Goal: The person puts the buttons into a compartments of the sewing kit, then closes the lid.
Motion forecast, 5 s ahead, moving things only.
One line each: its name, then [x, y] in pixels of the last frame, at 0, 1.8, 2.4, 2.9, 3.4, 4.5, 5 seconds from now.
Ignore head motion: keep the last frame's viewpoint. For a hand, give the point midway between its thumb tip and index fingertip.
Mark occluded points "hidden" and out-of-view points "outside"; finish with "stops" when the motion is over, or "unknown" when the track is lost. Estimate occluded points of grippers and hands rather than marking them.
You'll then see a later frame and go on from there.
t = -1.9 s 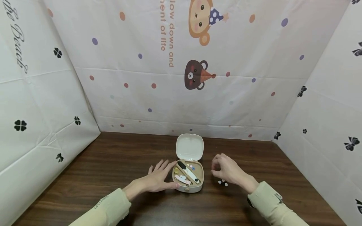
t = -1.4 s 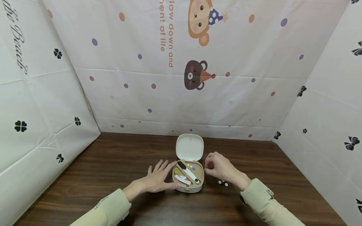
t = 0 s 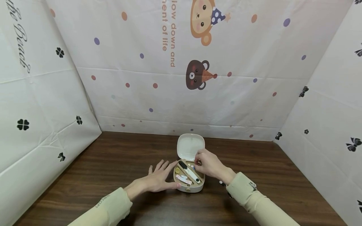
right hand: [197, 167] [218, 178] [222, 184] stops

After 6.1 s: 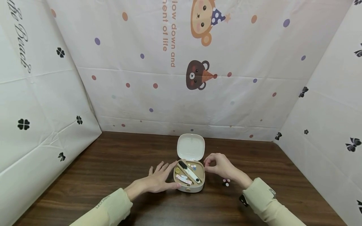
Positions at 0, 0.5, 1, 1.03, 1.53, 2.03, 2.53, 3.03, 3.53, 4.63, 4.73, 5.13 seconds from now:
small white button: [227, 185] [227, 185] [227, 185] [227, 185] [227, 185] [227, 185] hidden hidden hidden [217, 174] [215, 173] [209, 168]
right hand: [207, 171] [201, 171] [199, 172] [199, 172] [199, 170] [217, 175] [228, 186] [228, 186] [229, 186] [220, 176] [218, 175] [211, 171]

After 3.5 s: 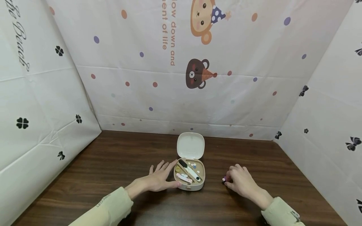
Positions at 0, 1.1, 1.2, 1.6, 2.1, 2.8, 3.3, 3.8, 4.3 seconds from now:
small white button: hidden [217, 173] [215, 172] [208, 167] [203, 164] [197, 165] stops
right hand: [228, 185] [219, 176] [218, 174] [211, 170] [204, 168] [198, 169] [198, 168] [214, 172] [228, 183]

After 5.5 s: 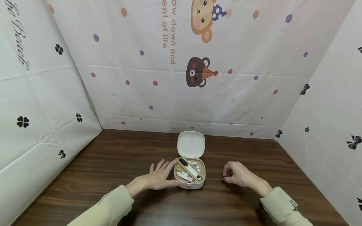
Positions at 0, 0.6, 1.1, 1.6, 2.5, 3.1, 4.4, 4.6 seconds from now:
dark red button: hidden [219, 174] [215, 172] [212, 170] [206, 167] [201, 163] [198, 163] [197, 163]
right hand: [227, 180] [222, 176] [218, 174] [214, 173] [207, 171] [203, 166] [200, 165] [205, 165]

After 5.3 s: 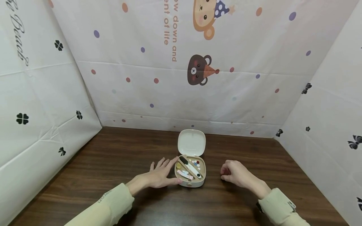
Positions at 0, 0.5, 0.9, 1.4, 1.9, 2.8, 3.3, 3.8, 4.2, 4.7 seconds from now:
black button: [223, 180] [223, 180] [223, 180] [223, 180] [223, 180] [221, 174] [211, 166] [206, 162] [203, 161] [201, 162]
right hand: [224, 178] [227, 182] [228, 182] [228, 182] [228, 182] [224, 177] [214, 170] [207, 166] [204, 165] [203, 165]

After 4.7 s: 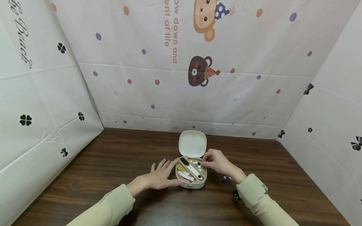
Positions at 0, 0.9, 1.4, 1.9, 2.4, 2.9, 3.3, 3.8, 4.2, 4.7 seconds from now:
right hand: [204, 166] [219, 175] [225, 183] [226, 184] [226, 184] [226, 184] [226, 185] [226, 185] [227, 185] [223, 177]

